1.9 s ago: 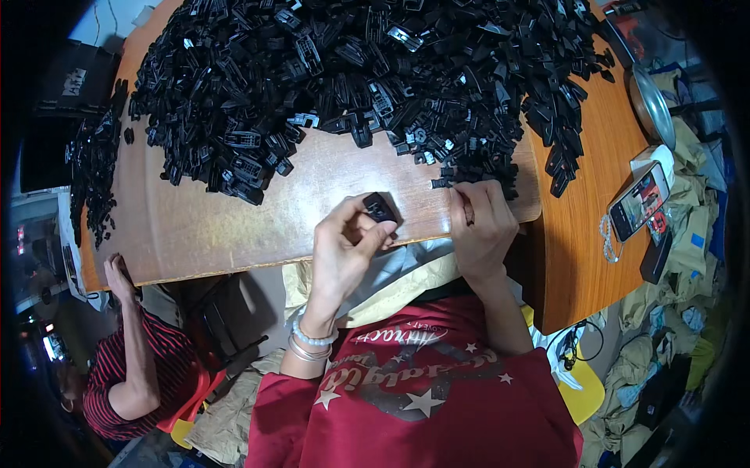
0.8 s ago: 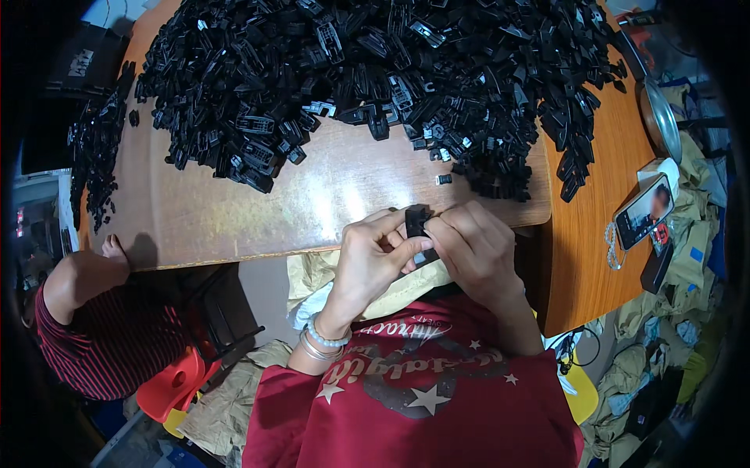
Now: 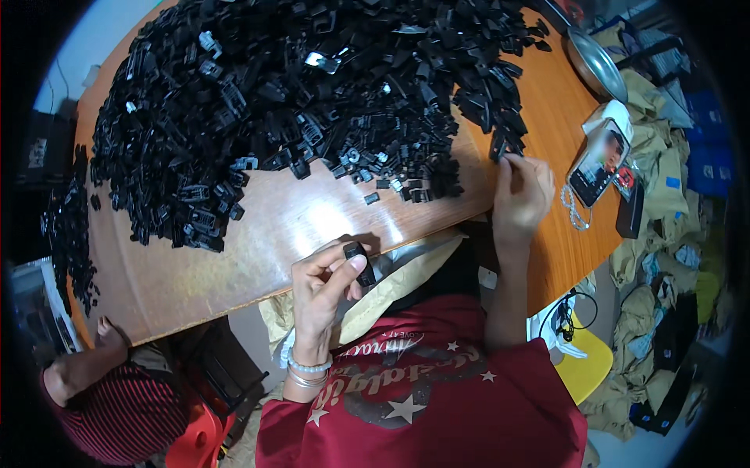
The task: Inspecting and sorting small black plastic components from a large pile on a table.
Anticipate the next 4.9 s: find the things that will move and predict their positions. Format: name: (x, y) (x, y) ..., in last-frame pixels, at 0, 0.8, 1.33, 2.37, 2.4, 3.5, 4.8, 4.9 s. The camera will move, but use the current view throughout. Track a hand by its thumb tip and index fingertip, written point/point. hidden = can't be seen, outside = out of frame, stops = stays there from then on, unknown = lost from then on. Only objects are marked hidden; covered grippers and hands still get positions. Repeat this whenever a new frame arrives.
black plastic clip base: (359, 263) (374, 265) (368, 257) (379, 273) (376, 279) hidden hidden hidden
flat black clip cover: (498, 151) (490, 163) (408, 222) (399, 269) (397, 275) hidden hidden hidden
black plastic clip base: (299, 165) (299, 165) (299, 165) (299, 165) (299, 165) hidden (360, 266) (362, 268)
small black clip insert: (371, 198) (371, 198) (371, 198) (371, 198) (371, 198) (371, 198) (353, 250) hidden
left hand: (360, 259)/(366, 247) (364, 268)/(363, 251) (351, 259)/(359, 242) (354, 280)/(373, 255) (347, 287)/(372, 260) (279, 176)/(269, 162) (359, 272)/(364, 247) (361, 266)/(366, 244)
right hand: (504, 162)/(510, 157) (505, 168)/(502, 146) (413, 239)/(406, 209) (413, 273)/(407, 252) (416, 276)/(407, 257) (389, 214)/(383, 204) (370, 259)/(366, 255) (373, 262)/(367, 257)

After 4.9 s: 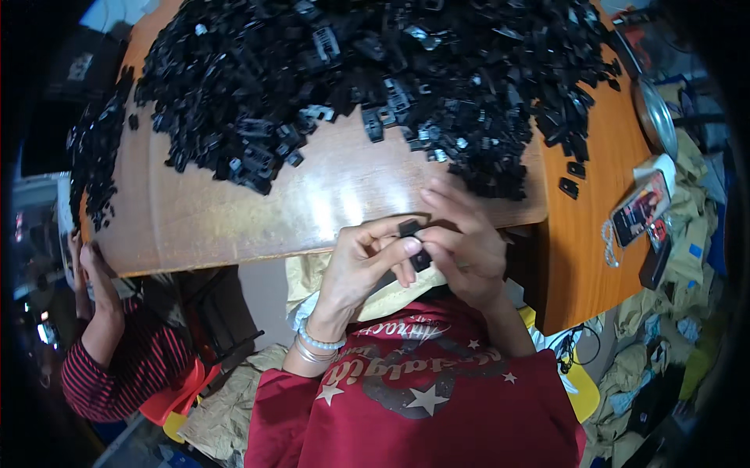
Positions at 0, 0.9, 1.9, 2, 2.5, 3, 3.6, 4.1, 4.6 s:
flat black clip cover: (568, 187) (451, 242) (454, 240) (453, 241) (451, 240) (449, 240) (448, 234) (439, 259) (429, 257)
left hand: (416, 242)/(423, 223) (413, 244)/(419, 225) (403, 236)/(409, 211) (404, 236)/(410, 212) (399, 235)/(408, 217) (398, 233)/(408, 219) (395, 225)/(409, 218) (391, 265)/(414, 230) (384, 260)/(421, 246)
right hand: (430, 242)/(427, 235) (428, 257)/(440, 223) (449, 259)/(454, 230) (449, 259)/(454, 230) (446, 259)/(452, 230) (445, 256)/(450, 230) (447, 254)/(453, 225) (453, 270)/(450, 250) (439, 260)/(428, 238)

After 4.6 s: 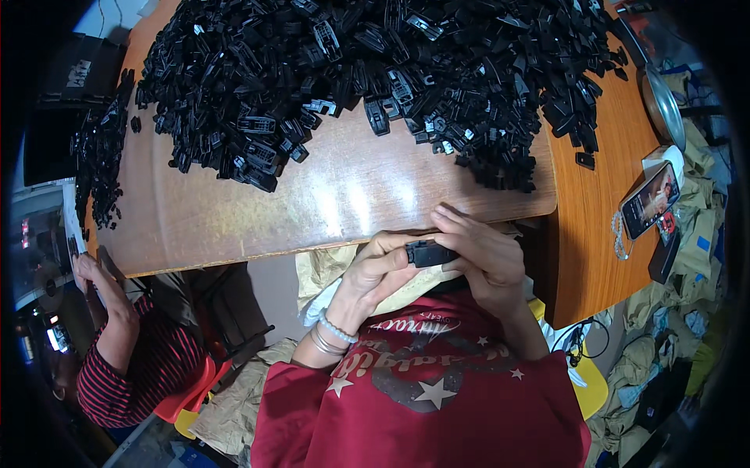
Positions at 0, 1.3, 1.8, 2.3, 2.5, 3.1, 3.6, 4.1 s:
black plastic clip base: (376, 116) (376, 181) (392, 197) (395, 201) (397, 203) (403, 212) (400, 220) (418, 223)
small black clip insert: hidden hidden (432, 144) (409, 183) (402, 191) hidden hidden hidden
flat black clip cover: (585, 160) (585, 160) (585, 160) (585, 160) (585, 160) (585, 160) (578, 167) (439, 235)
left hand: (394, 254)/(432, 240) (391, 194)/(364, 173) (407, 213)/(385, 179) (409, 217)/(392, 185) (410, 221)/(397, 190) (401, 212)/(406, 196) (390, 219)/(395, 197) (413, 228)/(414, 208)
right hand: (450, 255)/(439, 232) (434, 154)/(445, 149) (437, 154)/(445, 148) (422, 193)/(426, 187) (419, 205)/(423, 196) (430, 220)/(418, 210) (580, 180)/(583, 170) (426, 253)/(435, 217)

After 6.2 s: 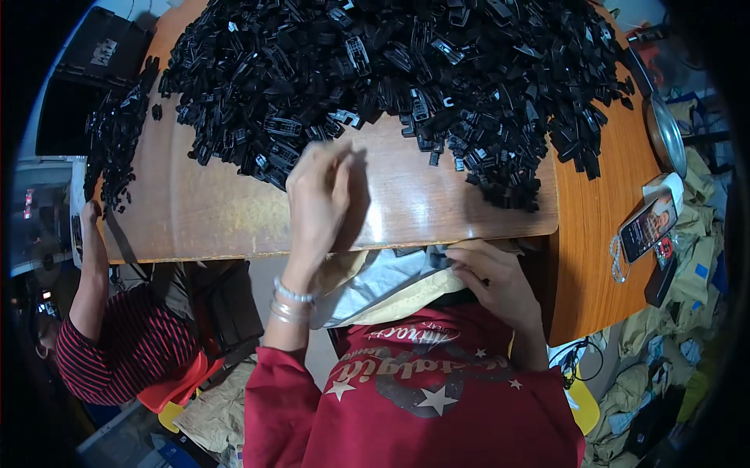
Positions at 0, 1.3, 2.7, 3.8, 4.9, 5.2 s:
flat black clip cover: hidden hidden (575, 181) (434, 228) (453, 225) (452, 227)
left hand: (348, 160)/(348, 148) (415, 236)/(424, 211) (413, 233)/(425, 222) (408, 222)/(421, 212) (403, 208)/(415, 203) (409, 210)/(417, 205)
right hand: (458, 273)/(452, 254) (434, 221)/(435, 212) (565, 182)/(578, 172) (439, 244)/(446, 213) (453, 245)/(461, 216) (452, 248)/(459, 216)

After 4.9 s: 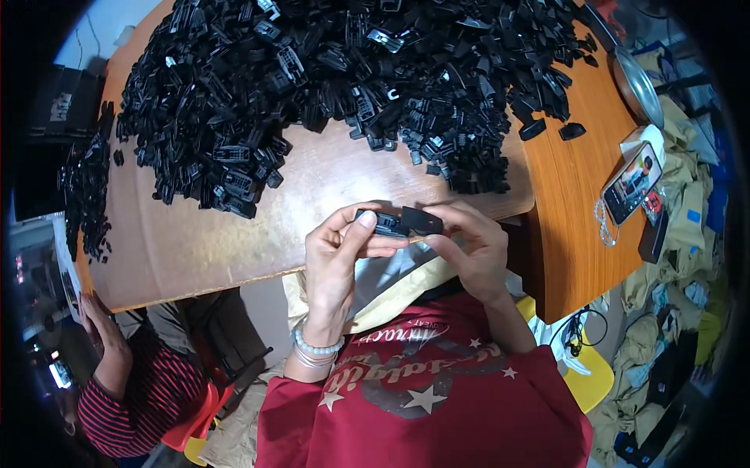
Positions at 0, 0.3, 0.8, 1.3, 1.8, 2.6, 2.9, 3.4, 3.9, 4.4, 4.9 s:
black plastic clip base: (382, 223) (385, 221) (395, 264) (404, 260) hidden hidden hidden hidden hidden hidden hidden
flat black clip cover: (422, 221) (421, 224) (423, 263) (422, 258) hidden hidden hidden hidden hidden hidden hidden
black plastic clip base: hidden hidden hidden hidden hidden (374, 234) (376, 229) (394, 239) (386, 245) (396, 252) (410, 235)
small black clip insert: hidden hidden hidden hidden hidden (410, 164) (400, 189) (398, 222) hidden hidden hidden
flat black clip cover: (532, 130) (532, 130) (532, 130) (532, 130) (532, 130) (532, 130) (532, 130) (532, 130) (532, 130) (529, 127) (484, 168)
left hand: (367, 213)/(380, 205) (373, 214)/(382, 206) (370, 268)/(404, 239) (385, 256)/(418, 246) (389, 123)/(378, 113) (379, 227)/(381, 215) (391, 242)/(384, 215) (391, 248)/(398, 218) (392, 235)/(402, 221) (398, 245)/(407, 227) (402, 246)/(405, 220)
right hand: (426, 242)/(429, 211) (424, 245)/(427, 211) (445, 267)/(436, 249) (437, 256)/(421, 235) (436, 229)/(433, 218) (419, 175)/(422, 169) (414, 199)/(417, 192) (413, 231)/(414, 220) (432, 230)/(425, 222) (528, 130)/(542, 136) (484, 188)/(492, 167)

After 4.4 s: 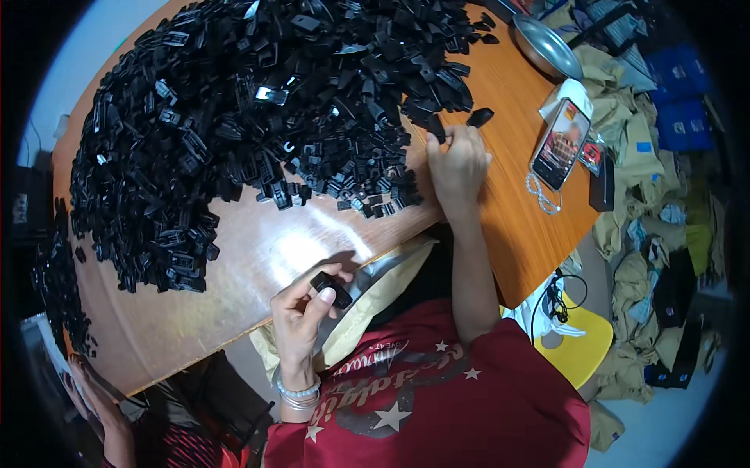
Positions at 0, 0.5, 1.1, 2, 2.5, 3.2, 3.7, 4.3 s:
black plastic clip base: (332, 290) (339, 272) (340, 266) (348, 303) (350, 294) hidden hidden hidden
flat black clip cover: (436, 129) (390, 189) (372, 257) (363, 300) (359, 293) hidden hidden hidden
black plastic clip base: (281, 194) (281, 194) (281, 194) (281, 194) (281, 194) (272, 208) (266, 216) (264, 232)
left hand: (330, 284)/(336, 265) (334, 284)/(330, 260) (339, 278)/(336, 250) (324, 318)/(347, 284) (323, 296)/(348, 285) (284, 186)/(278, 189) (271, 219)/(256, 215) (272, 245)/(250, 222)
right hand: (434, 132)/(451, 133) (396, 207)/(399, 184) (390, 266)/(381, 238) (396, 287)/(379, 275) (381, 288)/(356, 269) (326, 234)/(313, 219) (304, 222)/(301, 213) (315, 246)/(317, 240)

